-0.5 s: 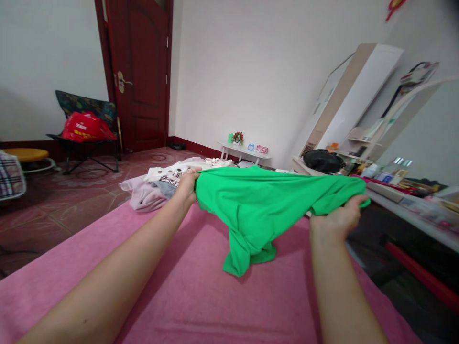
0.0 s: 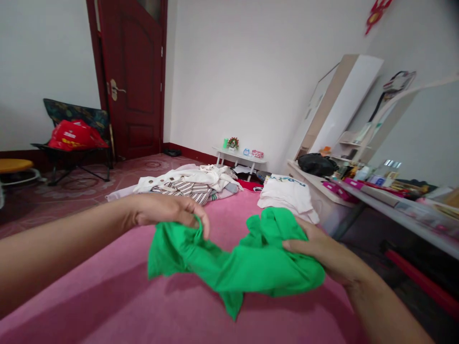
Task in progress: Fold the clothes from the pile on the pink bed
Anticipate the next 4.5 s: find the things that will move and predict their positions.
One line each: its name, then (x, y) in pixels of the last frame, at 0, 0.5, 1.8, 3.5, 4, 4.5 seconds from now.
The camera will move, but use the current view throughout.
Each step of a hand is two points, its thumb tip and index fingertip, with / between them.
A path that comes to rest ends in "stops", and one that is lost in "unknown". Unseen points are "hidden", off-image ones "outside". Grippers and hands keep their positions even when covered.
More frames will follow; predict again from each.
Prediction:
green T-shirt: (237, 263) (238, 212) (254, 255) (244, 291) (246, 274) (245, 264)
left hand: (199, 235)/(205, 236) (217, 210)/(225, 196) (223, 290)/(236, 289) (230, 245)/(231, 244) (222, 217)/(226, 210) (226, 218)/(228, 211)
right hand: (284, 245)/(273, 224) (276, 217)/(277, 211) (295, 290)/(299, 290) unknown

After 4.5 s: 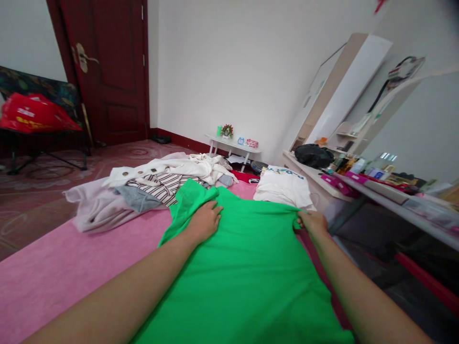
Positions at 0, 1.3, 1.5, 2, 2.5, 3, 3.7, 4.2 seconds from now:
green T-shirt: (240, 268) (237, 267) (239, 268) (240, 267) (239, 271) (228, 273) (239, 261) (239, 249)
left hand: (220, 215)/(222, 207) (209, 206)/(208, 189) (210, 208)/(211, 196) (209, 202)/(207, 186) (209, 200)/(205, 199) (191, 184)/(188, 185) (206, 170)/(206, 169) (207, 211)/(218, 191)

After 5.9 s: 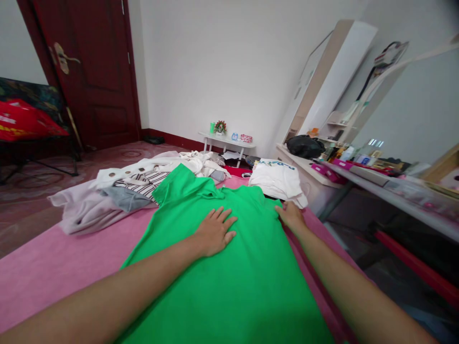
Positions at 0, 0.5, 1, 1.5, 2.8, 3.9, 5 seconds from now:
green T-shirt: (229, 263) (229, 251) (219, 242) (210, 241) (220, 236) (207, 274) (201, 281)
left hand: (235, 234)/(237, 219) (236, 231)/(236, 216) (233, 226)/(228, 208) (209, 186)/(210, 182) (231, 197)/(223, 188) (198, 241)/(200, 222) (182, 185)/(181, 184)
right hand: (274, 207)/(281, 206) (281, 197)/(279, 195) (240, 190)/(237, 187) (243, 189)/(240, 187) (254, 188)/(253, 185) (240, 211)/(245, 203) (248, 213)/(246, 209)

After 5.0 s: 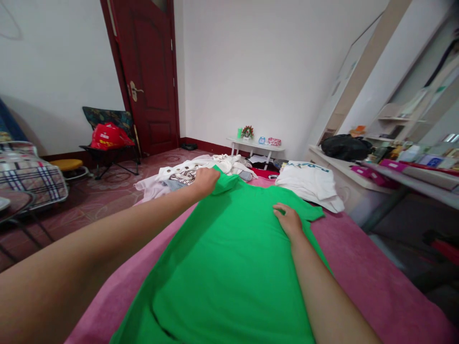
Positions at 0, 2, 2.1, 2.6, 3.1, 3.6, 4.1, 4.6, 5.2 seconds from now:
green T-shirt: (233, 256) (256, 235) (260, 248) (257, 233) (258, 230) (259, 237) (270, 263) (273, 263) (262, 270)
left hand: (218, 180)/(217, 180) (290, 265)/(302, 272) (273, 228)/(280, 223) (257, 221)/(252, 207) (255, 220)/(247, 201) (255, 219)/(250, 205) (256, 221)/(250, 206) (256, 221)/(252, 207) (251, 210)/(248, 198)
right hand: (275, 211)/(273, 207) (266, 192)/(268, 189) (268, 194)/(269, 188) (256, 181)/(256, 174) (245, 172)/(244, 173) (235, 183)/(233, 178) (285, 206)/(282, 203) (308, 214)/(311, 211) (281, 226)/(274, 210)

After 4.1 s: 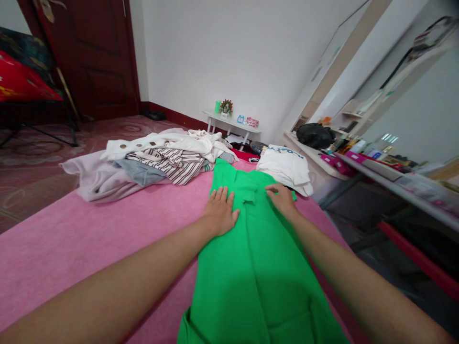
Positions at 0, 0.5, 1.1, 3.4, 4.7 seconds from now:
green T-shirt: (252, 253) (253, 250) (254, 273) (237, 243) (238, 246)
left hand: (239, 211)/(233, 194) (240, 211)/(235, 195) (236, 200)/(231, 185) (226, 180)/(229, 185) (205, 315)/(212, 322)
right hand: (267, 193)/(264, 189) (286, 201)/(288, 197) (272, 221)/(264, 202) (272, 283)/(256, 280) (285, 343)/(264, 329)

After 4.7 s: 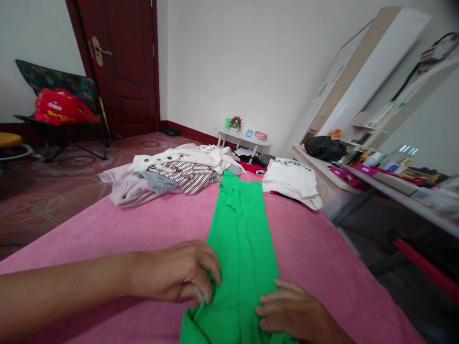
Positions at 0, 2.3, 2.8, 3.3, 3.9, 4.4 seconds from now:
green T-shirt: (242, 253) (243, 238) (242, 240) (242, 241) (245, 240) (248, 240)
left hand: (207, 306)/(213, 315) (233, 180)/(230, 187) (225, 173)/(220, 177) (228, 191)/(219, 194) (258, 182)/(254, 188) (248, 205)/(242, 199)
right hand: outside/(262, 331) (268, 189)/(268, 192) (268, 188)/(267, 191) (260, 191)/(263, 188) (259, 190)/(261, 174) (277, 181)/(280, 181)

